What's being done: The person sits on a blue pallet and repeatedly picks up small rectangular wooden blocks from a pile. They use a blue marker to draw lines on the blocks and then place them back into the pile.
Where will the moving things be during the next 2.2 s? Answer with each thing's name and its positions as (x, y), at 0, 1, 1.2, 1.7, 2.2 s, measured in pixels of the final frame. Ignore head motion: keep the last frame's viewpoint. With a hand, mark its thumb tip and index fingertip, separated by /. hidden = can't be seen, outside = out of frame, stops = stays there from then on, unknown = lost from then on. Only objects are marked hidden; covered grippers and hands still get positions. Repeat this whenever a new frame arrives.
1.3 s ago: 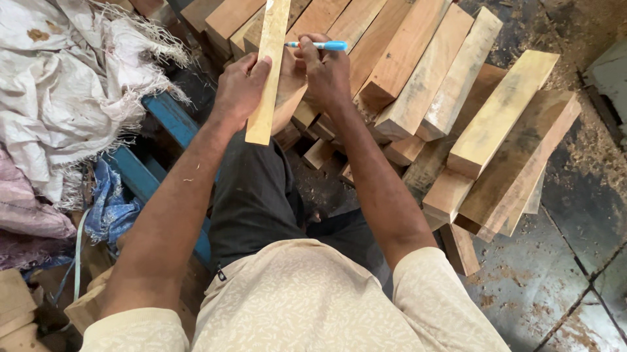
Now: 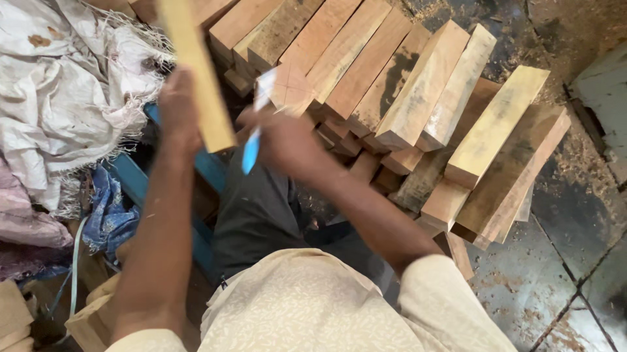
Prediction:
thin yellow wooden strip: (198, 68) (194, 104) (215, 108) (268, 99) (289, 97)
blue marker: (255, 142) (339, 100) (341, 107) (314, 126) (314, 128)
rectangular wooden block: (290, 100) (299, 95) (317, 95) (298, 107) (303, 109)
left hand: (188, 69)/(201, 68) (177, 98)/(191, 90) (196, 93)/(212, 86) (262, 92)/(273, 89) (292, 86)/(297, 90)
right hand: (259, 145)/(254, 129) (302, 133)/(339, 85) (297, 124)/(347, 91) (275, 136)/(313, 114) (274, 137)/(312, 113)

